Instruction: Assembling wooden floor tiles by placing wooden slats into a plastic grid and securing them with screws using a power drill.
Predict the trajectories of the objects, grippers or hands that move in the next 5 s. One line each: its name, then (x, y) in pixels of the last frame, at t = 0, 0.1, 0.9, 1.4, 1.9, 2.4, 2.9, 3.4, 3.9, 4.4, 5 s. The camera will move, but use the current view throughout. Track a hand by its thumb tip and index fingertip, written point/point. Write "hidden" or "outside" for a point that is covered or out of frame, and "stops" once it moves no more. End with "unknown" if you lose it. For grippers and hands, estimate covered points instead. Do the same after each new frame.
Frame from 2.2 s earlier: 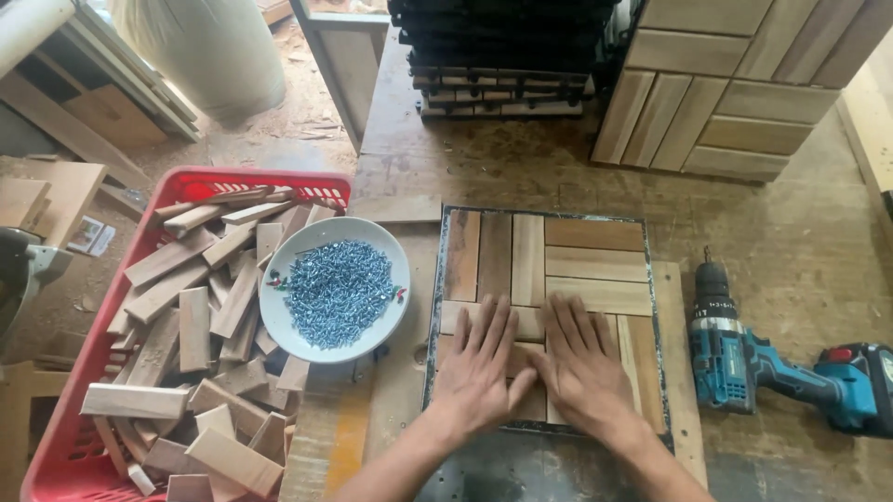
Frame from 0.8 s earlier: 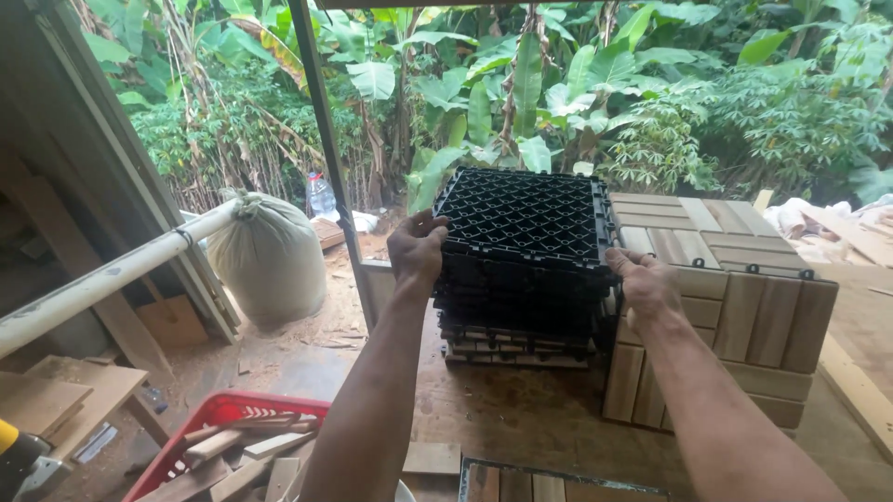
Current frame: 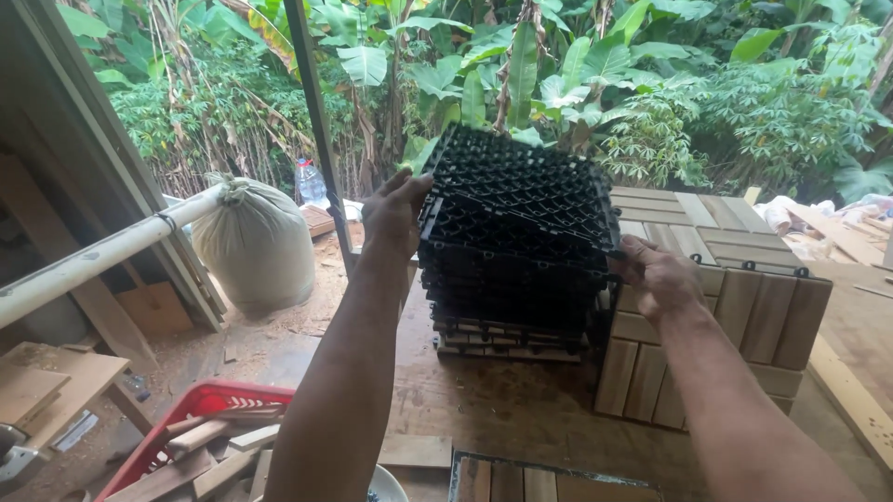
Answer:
black plastic grid tile base: (519, 188) (531, 163) (582, 395) outside outside outside outside outside outside outside outside
left hand: (434, 183)/(410, 172) (439, 175)/(415, 158) (499, 447)/(469, 393) outside/(430, 491) outside outside outside outside outside outside outside
right hand: (620, 234)/(622, 236) (622, 239)/(626, 236) outside outside outside outside outside outside outside outside (651, 490)/(679, 420)

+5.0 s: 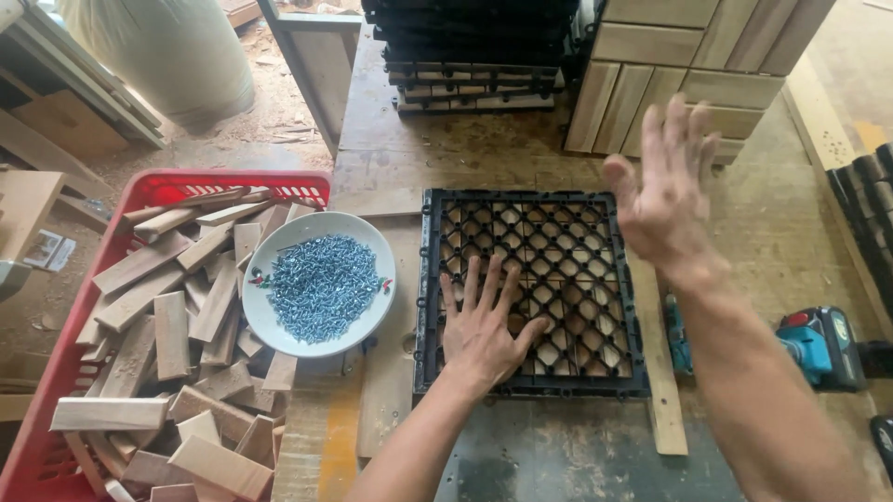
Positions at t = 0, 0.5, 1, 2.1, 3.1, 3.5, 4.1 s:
left hand: (549, 320)/(516, 266) (546, 319)/(517, 256) (542, 314)/(514, 265) (529, 315)/(509, 264) (476, 301)/(434, 277) (484, 307)/(435, 281) (478, 304)/(434, 279)
right hand: (612, 165)/(650, 106) (546, 159)/(557, 159) (434, 140)/(449, 152) (395, 155)/(407, 164) (422, 199)/(426, 190) (376, 172)/(392, 124) (354, 116)/(368, 62)

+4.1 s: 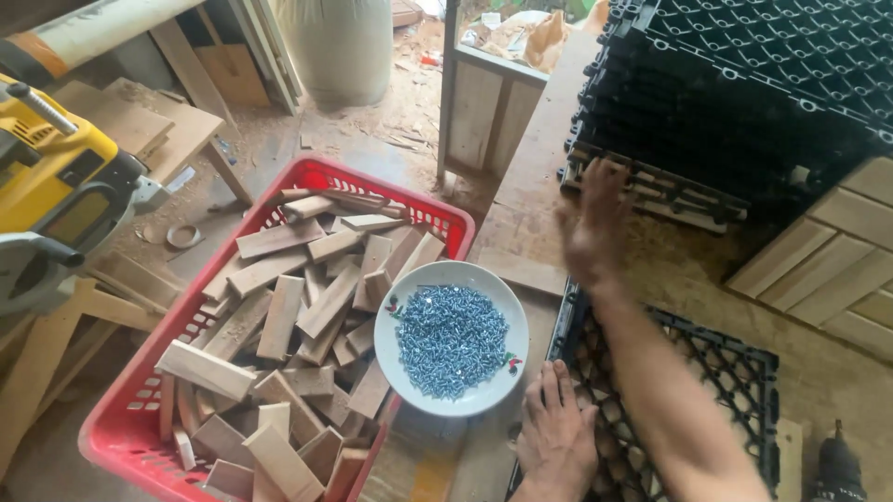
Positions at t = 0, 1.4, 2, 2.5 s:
left hand: (594, 407)/(556, 362) (585, 401)/(553, 353) (591, 399)/(555, 355) (639, 423)/(622, 366)
right hand: (570, 197)/(601, 149) (743, 374)/(763, 346) (695, 471)/(722, 432) (700, 472)/(724, 425)

